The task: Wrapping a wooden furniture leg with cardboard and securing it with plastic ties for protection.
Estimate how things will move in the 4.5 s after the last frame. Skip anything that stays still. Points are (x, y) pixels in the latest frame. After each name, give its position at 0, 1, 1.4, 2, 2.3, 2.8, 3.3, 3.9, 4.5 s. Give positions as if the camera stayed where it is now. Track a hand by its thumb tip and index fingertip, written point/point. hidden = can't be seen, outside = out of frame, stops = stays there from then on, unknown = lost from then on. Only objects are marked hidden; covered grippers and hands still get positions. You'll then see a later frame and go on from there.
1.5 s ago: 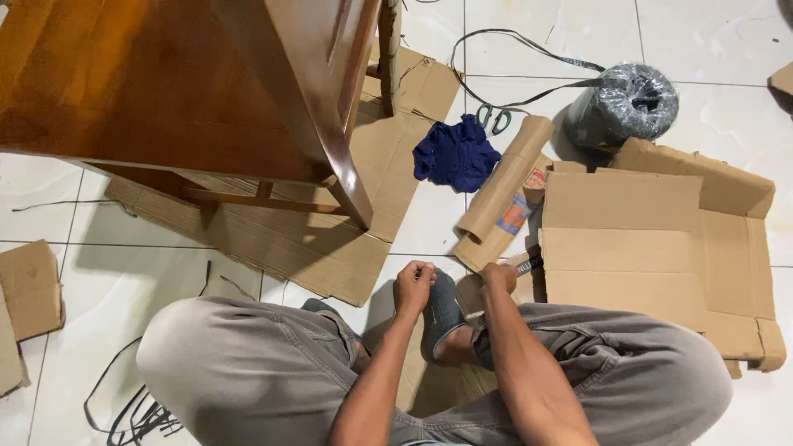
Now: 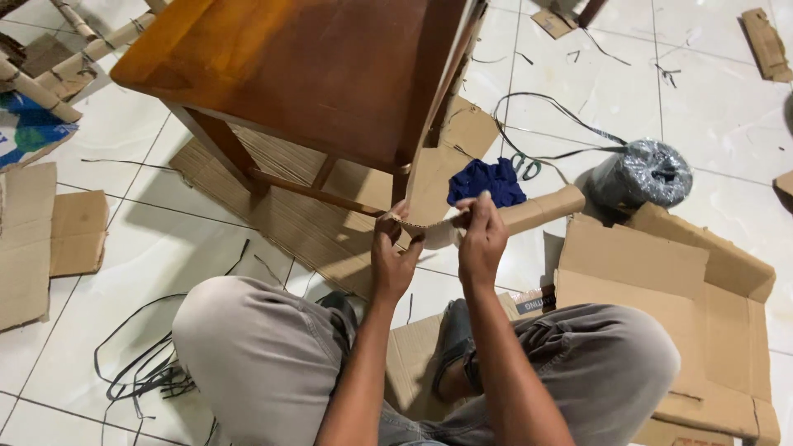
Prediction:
folded brown cardboard piece: (431, 208) (396, 156) (396, 157) (394, 165) (395, 174) (396, 193) (366, 223) stops
left hand: (425, 235)/(405, 200) (417, 182)/(392, 162) (416, 186)/(391, 177) (413, 190)/(380, 175) (411, 200)/(377, 182) (403, 218)/(364, 191) (357, 253)/(343, 240) (309, 316)/(303, 315) (276, 314)/(267, 313)
right hand: (488, 192)/(458, 205) (406, 185)/(414, 147) (408, 197)/(413, 160) (400, 209)/(413, 173) (398, 219)/(415, 183) (401, 230)/(428, 208) (385, 284)/(392, 281) (342, 307)/(348, 303) (342, 307)/(349, 302)

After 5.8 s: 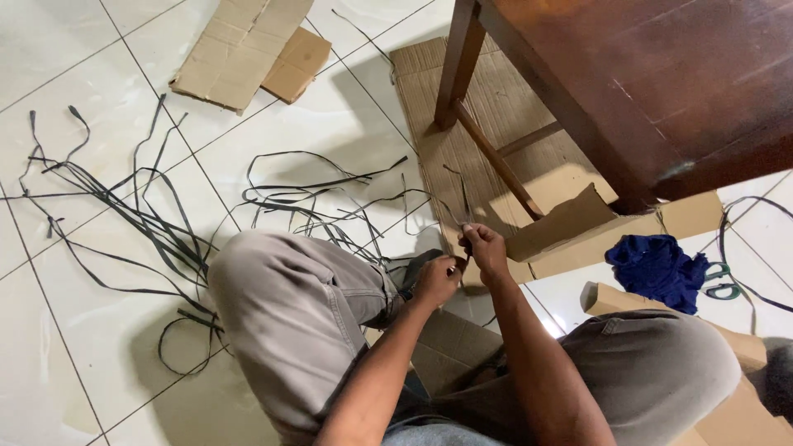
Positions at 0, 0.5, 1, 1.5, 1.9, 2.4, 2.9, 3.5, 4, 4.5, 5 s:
folded brown cardboard piece: (564, 227) (564, 227) (564, 227) (564, 227) (564, 227) (564, 207) (582, 197) (578, 201) (573, 205) (576, 203) (570, 211)
short black plastic tie: (463, 217) (468, 241) (480, 251) (482, 254) (498, 249) (521, 291) (573, 233) hidden hidden hidden hidden
left hand: (459, 267)/(453, 275) (447, 261)/(447, 264) (467, 247)/(473, 256) (486, 235)/(485, 239) (504, 238)/(500, 243) (563, 228)/(544, 181) (588, 220)/(578, 185) (590, 232)/(587, 208) (587, 231)/(586, 218) (598, 229)/(593, 216) (578, 210)/(583, 192)
right hand: (464, 226)/(462, 233) (470, 263)/(465, 264) (482, 249)/(480, 252) (482, 259)/(479, 264) (491, 250)/(492, 252) (566, 264)/(576, 261) (565, 217)/(595, 202) (557, 216)/(582, 200) (564, 229)/(586, 211) (590, 224)/(594, 210) (552, 221)/(601, 199)

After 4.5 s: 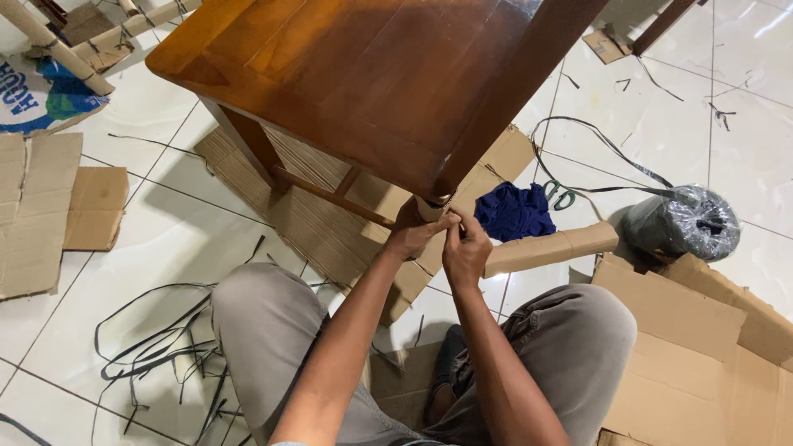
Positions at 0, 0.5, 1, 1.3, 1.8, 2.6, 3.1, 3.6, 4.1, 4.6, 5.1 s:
short black plastic tie: hidden hidden hidden (416, 211) (415, 217) (429, 227) (433, 237) (432, 249) (433, 255) (431, 234) (424, 244)
left hand: (461, 220)/(453, 207) (440, 207)/(437, 185) (409, 189)/(418, 186) (417, 207)/(424, 196) (419, 221)/(420, 211) (421, 226)/(426, 224) (429, 232)/(428, 235) (432, 235)/(430, 237) (435, 241)/(434, 241) (427, 248)/(431, 241) (418, 246)/(424, 240)
right hand: (454, 217)/(450, 205) (426, 230)/(449, 191) (417, 212)/(442, 202) (421, 204)/(448, 197) (431, 207)/(453, 197) (440, 224)/(453, 204) (448, 242)/(441, 233) (434, 254)/(428, 249) (436, 262)/(428, 257) (429, 227)/(429, 232) (432, 242)/(431, 250)

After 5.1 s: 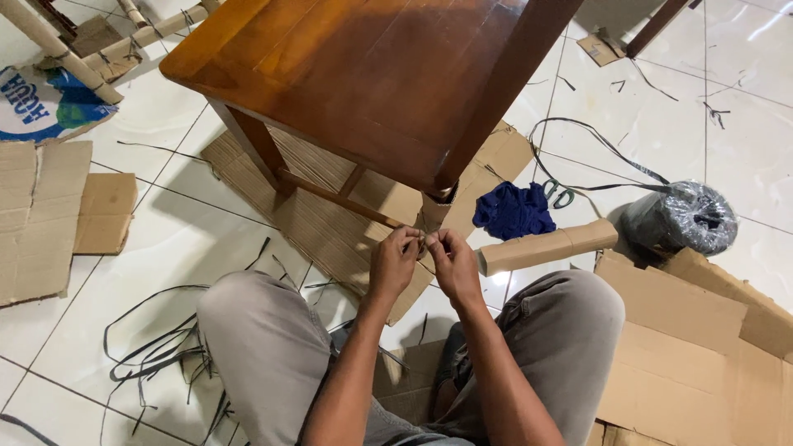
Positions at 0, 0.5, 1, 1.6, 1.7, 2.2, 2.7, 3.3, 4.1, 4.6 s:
left hand: (416, 243)/(422, 237) (426, 237)/(427, 242) (429, 237)/(430, 241) (427, 238)/(429, 242) (425, 240)/(428, 242) (424, 242)/(426, 242) (421, 231)/(416, 237) (417, 224)/(422, 225) (423, 232)/(424, 225) (424, 230)/(423, 234)
right hand: (429, 239)/(429, 247) (435, 256)/(437, 262) (439, 247)/(443, 235) (435, 243)/(436, 238) (436, 244)/(436, 239) (438, 246)/(430, 232) (427, 246)/(422, 238) (429, 233)/(427, 241) stops

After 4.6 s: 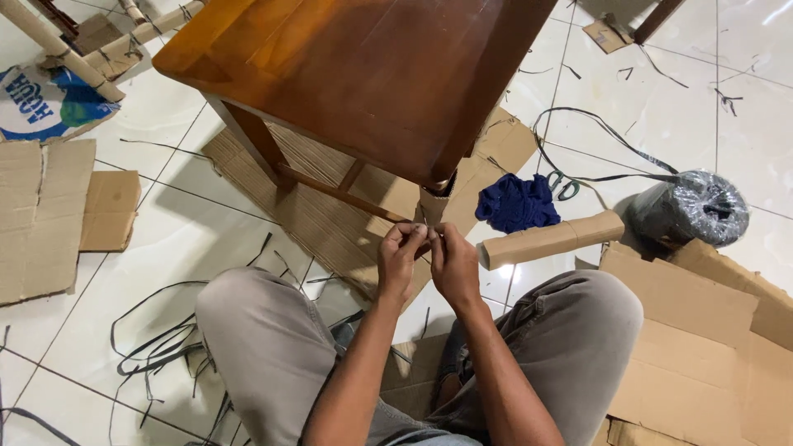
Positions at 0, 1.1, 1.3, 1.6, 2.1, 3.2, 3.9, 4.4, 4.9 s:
short black plastic tie: (431, 232) (434, 194) (435, 193) (433, 196) (430, 200) (431, 211) stops
left hand: (425, 227)/(424, 230) (413, 208)/(412, 212) (409, 209)/(408, 211) (404, 213)/(403, 206) (404, 215)/(402, 207) (404, 216)/(404, 219) (416, 225)/(417, 231) (406, 218)/(407, 220) (421, 224)/(420, 230)
right hand: (434, 233)/(431, 234) (459, 173)/(463, 171) (456, 176)/(458, 171) (456, 188)/(452, 199) (444, 203)/(446, 224) (454, 200)/(450, 220) (451, 225)/(451, 212) (450, 218)/(450, 215) (443, 220)/(445, 221)

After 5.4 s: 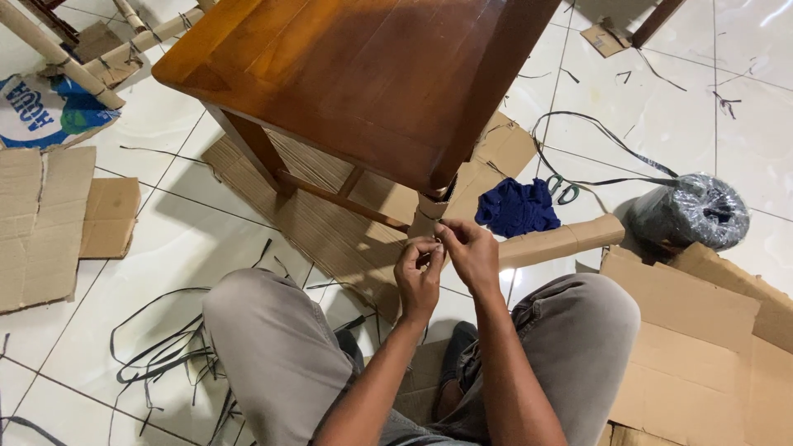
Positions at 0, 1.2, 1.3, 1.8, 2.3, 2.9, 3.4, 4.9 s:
left hand: (441, 246)/(441, 248) (426, 240)/(429, 235) (427, 239)/(430, 237) (424, 232)/(427, 234) (429, 226)/(435, 217) (430, 224)/(433, 218) (429, 222)/(433, 221) (432, 226)/(426, 227)

